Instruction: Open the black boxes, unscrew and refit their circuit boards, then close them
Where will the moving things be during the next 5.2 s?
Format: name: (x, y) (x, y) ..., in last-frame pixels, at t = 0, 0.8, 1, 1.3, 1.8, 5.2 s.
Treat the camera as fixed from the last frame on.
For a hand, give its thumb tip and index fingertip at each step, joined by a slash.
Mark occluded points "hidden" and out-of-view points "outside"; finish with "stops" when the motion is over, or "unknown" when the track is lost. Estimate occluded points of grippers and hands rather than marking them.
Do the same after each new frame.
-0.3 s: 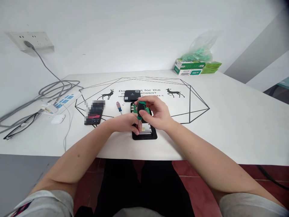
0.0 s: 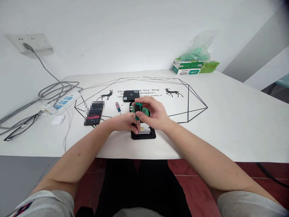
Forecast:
left hand: (139, 133)/(138, 134) (136, 132)/(137, 133) (135, 133)/(138, 133) (135, 132)/(139, 134) (136, 132)/(144, 121) (136, 131)/(139, 117)
right hand: (137, 113)/(133, 102) (133, 120)/(132, 108) (139, 115)/(132, 108) (137, 117)/(133, 109) (136, 114)/(143, 105) (143, 110)/(130, 105)

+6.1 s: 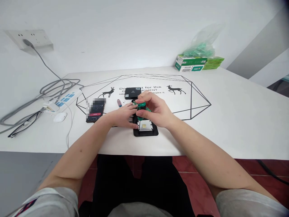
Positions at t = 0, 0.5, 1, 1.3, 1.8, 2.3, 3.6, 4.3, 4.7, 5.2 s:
green and black screwdriver: (140, 113) (138, 110) (138, 111) (142, 105) (147, 97) (146, 97) (148, 97) (154, 94) stops
right hand: (137, 113)/(136, 104) (133, 114)/(131, 103) (133, 114)/(130, 102) (139, 105)/(138, 93) (144, 97)/(148, 84) (143, 98)/(146, 86) (146, 95)/(149, 85) (158, 85)/(161, 79) stops

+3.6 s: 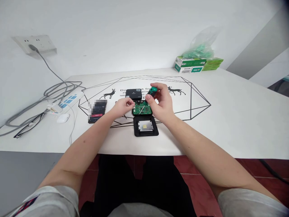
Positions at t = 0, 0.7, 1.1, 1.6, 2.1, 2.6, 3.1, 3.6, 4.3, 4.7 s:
green and black screwdriver: (149, 98) (154, 95) (154, 96) (154, 96) (155, 95) (155, 95) (155, 94) (156, 94) (153, 97) (147, 107)
left hand: (134, 106)/(133, 107) (138, 117)/(137, 116) (139, 119)/(137, 114) (139, 118)/(138, 114) (140, 117)/(138, 112) (140, 116)/(138, 111) (140, 114)/(138, 111) (142, 115)/(140, 111) (145, 121)/(142, 117) (151, 127)/(152, 125)
right hand: (146, 96)/(149, 86) (158, 86)/(161, 81) (157, 86)/(160, 81) (157, 87)/(160, 80) (156, 87)/(161, 79) (157, 87)/(162, 80) (156, 88)/(162, 78) (158, 87)/(163, 77) (154, 92)/(155, 79) (141, 108)/(140, 97)

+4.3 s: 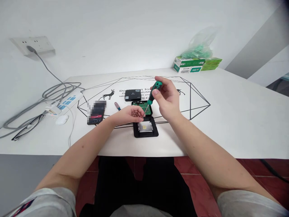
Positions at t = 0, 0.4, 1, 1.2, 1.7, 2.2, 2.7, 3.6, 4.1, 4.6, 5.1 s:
green and black screwdriver: (152, 97) (147, 108) (149, 109) (152, 109) (150, 109) (150, 108) (149, 107) (153, 109) (150, 109) (152, 108) (152, 107)
left hand: (144, 122)/(142, 117) (150, 128)/(151, 126) (150, 126)/(153, 125) (149, 125)/(153, 125) (146, 122)/(152, 123) (138, 111)/(141, 113) stops
right hand: (153, 93)/(154, 79) (140, 108)/(139, 98) (147, 105)/(144, 100) (145, 104)/(150, 99) (145, 104)/(146, 101) (139, 107)/(147, 98) (141, 103)/(143, 97) (153, 99)/(150, 101) (148, 101)/(144, 100) (141, 107)/(148, 100) (146, 99)/(147, 97)

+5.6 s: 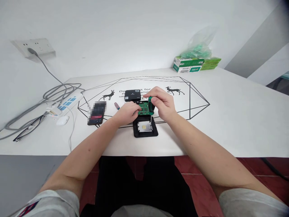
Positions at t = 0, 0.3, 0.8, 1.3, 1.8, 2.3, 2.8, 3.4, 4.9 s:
green and black screwdriver: (151, 108) (151, 107) (151, 109) (150, 109) (149, 109) (151, 110) (151, 105) (161, 106) (161, 120)
black box cover with metal plate: (145, 127) (145, 127) (145, 127) (145, 127) (145, 127) (145, 127) (145, 127) (146, 127) (144, 102)
left hand: (136, 111)/(140, 113) (136, 111)/(140, 113) (136, 111)/(140, 114) (136, 111)/(140, 113) (136, 111)/(140, 113) (136, 112)/(139, 115) (143, 121)/(143, 121) (147, 132)/(144, 126) (137, 114)/(135, 98)
right hand: (151, 98)/(143, 99) (141, 104)/(149, 98) (150, 98)/(142, 101) (143, 105)/(141, 103) (147, 101)/(141, 98) (145, 109)/(150, 102) (142, 100)/(147, 97) (155, 91)/(155, 94) (145, 112)/(141, 95)

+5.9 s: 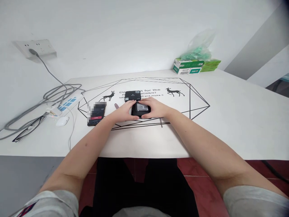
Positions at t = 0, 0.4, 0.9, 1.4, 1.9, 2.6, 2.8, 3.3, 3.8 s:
left hand: (139, 118)/(137, 101) (139, 117)/(136, 103) (140, 114)/(137, 104) (140, 114)/(137, 103) (140, 119)/(138, 103) (140, 118)/(138, 104) (139, 113)/(137, 105) (139, 114)/(137, 104) (132, 106)/(131, 103)
right hand: (141, 118)/(137, 103) (140, 119)/(136, 104) (139, 119)/(137, 106) (142, 120)/(137, 105) (146, 120)/(139, 103) (143, 117)/(139, 104) (143, 117)/(139, 104) (140, 112)/(139, 102) (140, 113)/(140, 104)

